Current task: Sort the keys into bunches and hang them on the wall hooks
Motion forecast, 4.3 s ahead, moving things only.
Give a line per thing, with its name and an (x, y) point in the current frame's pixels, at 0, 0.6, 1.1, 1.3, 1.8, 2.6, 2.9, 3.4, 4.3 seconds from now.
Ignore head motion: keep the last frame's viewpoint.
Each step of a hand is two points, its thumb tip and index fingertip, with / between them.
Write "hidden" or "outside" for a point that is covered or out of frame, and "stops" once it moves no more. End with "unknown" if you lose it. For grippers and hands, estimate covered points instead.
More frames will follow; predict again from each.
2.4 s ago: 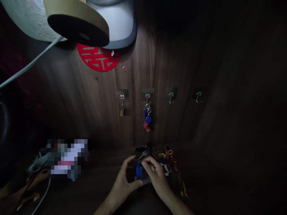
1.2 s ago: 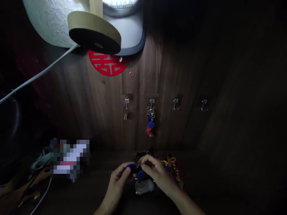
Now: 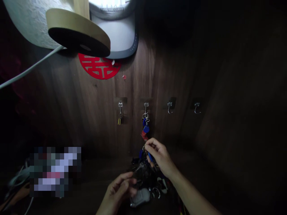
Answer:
key bunch with blue fobs: (145, 156) (150, 126) (148, 120) (148, 121) (149, 122) stops
left hand: (129, 181)/(133, 175) (137, 191)/(139, 193) unknown
right hand: (145, 145)/(146, 149) (152, 118)/(153, 120) (148, 111)/(150, 114) (148, 112)/(150, 115) (153, 116)/(152, 114) (154, 124)/(155, 120) (154, 124)/(154, 120) (154, 124)/(154, 119) (153, 128)/(153, 124)

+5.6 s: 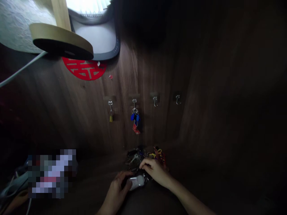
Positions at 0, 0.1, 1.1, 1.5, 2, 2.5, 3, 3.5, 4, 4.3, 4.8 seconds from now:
silver remote key fob with ring: (136, 182) (137, 181) (144, 178) (148, 176) (148, 176) (146, 175) (147, 186) stops
left hand: (132, 181)/(134, 175) (134, 187)/(136, 175) (136, 184)/(133, 166) (130, 177)/(133, 167) (135, 177)/(135, 183) (138, 176)/(138, 167) (127, 171)/(128, 173) (132, 177)/(133, 167) (125, 171)/(129, 166) (129, 165)/(134, 161) (122, 167)/(123, 163)
right hand: (144, 165)/(139, 169) (146, 168)/(141, 173) (155, 163)/(151, 166) (157, 161)/(153, 164) (156, 163)/(150, 160) (149, 173)/(143, 168) (150, 179)/(145, 180) (152, 172)/(148, 175) (154, 164)/(152, 167) (157, 159)/(153, 160) (156, 160)/(152, 162)

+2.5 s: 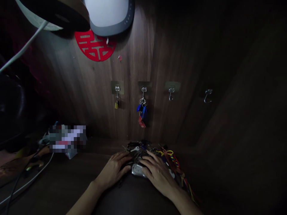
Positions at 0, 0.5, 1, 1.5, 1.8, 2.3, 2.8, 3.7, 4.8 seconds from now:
silver remote key fob with ring: (139, 170) (138, 181) (141, 180) stops
small dark keys on a ring: hidden (119, 181) (119, 181) (119, 181) (119, 181) (119, 181) (120, 180) (126, 159) (145, 165)
left hand: (131, 167)/(133, 159) (120, 159)/(122, 161) (125, 166)/(129, 157) (119, 158)/(125, 155) (126, 154)/(131, 152) (118, 153)/(121, 150) (125, 179)/(126, 181) (124, 157)/(123, 161) (128, 154)/(130, 151)
right hand: (143, 169)/(138, 162) (141, 175)/(137, 174) (146, 170)/(142, 171) (151, 162)/(149, 166) (157, 159)/(152, 158) (156, 159)/(151, 160) (155, 160)/(151, 160) (151, 160)/(146, 160) (148, 160)/(145, 164)

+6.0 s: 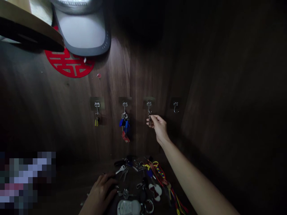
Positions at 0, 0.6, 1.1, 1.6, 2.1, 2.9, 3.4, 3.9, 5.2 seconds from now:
small dark keys on a ring: (150, 121) (148, 120) (148, 120) (148, 120) (149, 119) (152, 115) (149, 108) (99, 120) (98, 122)
left hand: (116, 189)/(119, 185) (109, 184)/(115, 175) (105, 179)/(111, 173) (103, 180)/(110, 174) (102, 178)/(107, 173) (103, 182)/(109, 177) (101, 182)/(107, 175) (101, 179)/(106, 176) (96, 175)/(103, 170)
right hand: (151, 115)/(150, 117) (148, 129)/(146, 128) (142, 151)/(140, 150) (151, 135)/(150, 133) (146, 118)/(149, 117) (152, 115)/(153, 114) (150, 110)/(150, 108) (99, 120)/(96, 120) (124, 172)/(117, 173)

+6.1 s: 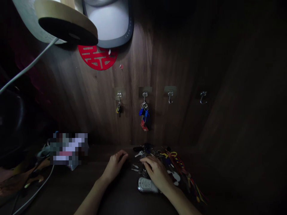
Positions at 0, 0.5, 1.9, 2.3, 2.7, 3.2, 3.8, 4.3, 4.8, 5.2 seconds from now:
brass key on a ring: (134, 162) (136, 160) (138, 162) (140, 162) (140, 162) (140, 162) (137, 161) (122, 135) (119, 104) (120, 106)
left hand: (128, 154)/(128, 160) (135, 155)/(134, 163) (139, 162)/(142, 169) (140, 165)/(144, 162) (141, 170)/(142, 162) (141, 170)/(140, 160) (137, 161)/(136, 163) (122, 136)/(122, 137) (122, 105)/(118, 100) (121, 109)/(118, 102)
right hand: (145, 162)/(139, 162) (140, 166)/(135, 159) (141, 160)/(141, 165) (145, 157)/(144, 161) (145, 156)/(143, 160) (145, 157)/(143, 160) (141, 160)/(139, 163) (146, 153)/(143, 156) stops

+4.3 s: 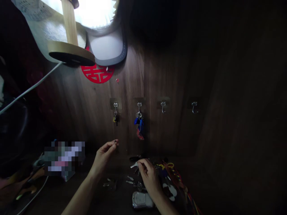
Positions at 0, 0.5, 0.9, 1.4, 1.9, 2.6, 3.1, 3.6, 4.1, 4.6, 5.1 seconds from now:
brass key on a ring: (116, 143) (115, 113) (115, 115) (115, 119) stops
bunch of dull metal keys: (110, 183) (110, 183) (110, 183) (110, 183) (113, 182) (117, 176) (132, 171) (128, 169) (129, 169) (131, 170) (135, 170)
left hand: (116, 145)/(116, 145) (116, 115)/(113, 110) (116, 118)/(114, 112) (113, 140)/(114, 136) (111, 179)/(113, 178) (117, 171)/(116, 173) (131, 164)/(130, 167) (126, 162)/(125, 165) (127, 163)/(125, 167) (128, 166)/(131, 169) (131, 175)/(134, 171)
right hand: (139, 163)/(137, 166) (139, 164)/(136, 167) (139, 164)/(137, 168) (138, 166)/(136, 170) (137, 171)/(134, 175) (137, 169)/(134, 172) (138, 169)/(134, 167) (134, 173)/(132, 168) (135, 169)/(133, 168) (137, 165)/(137, 166) (140, 161)/(142, 166)

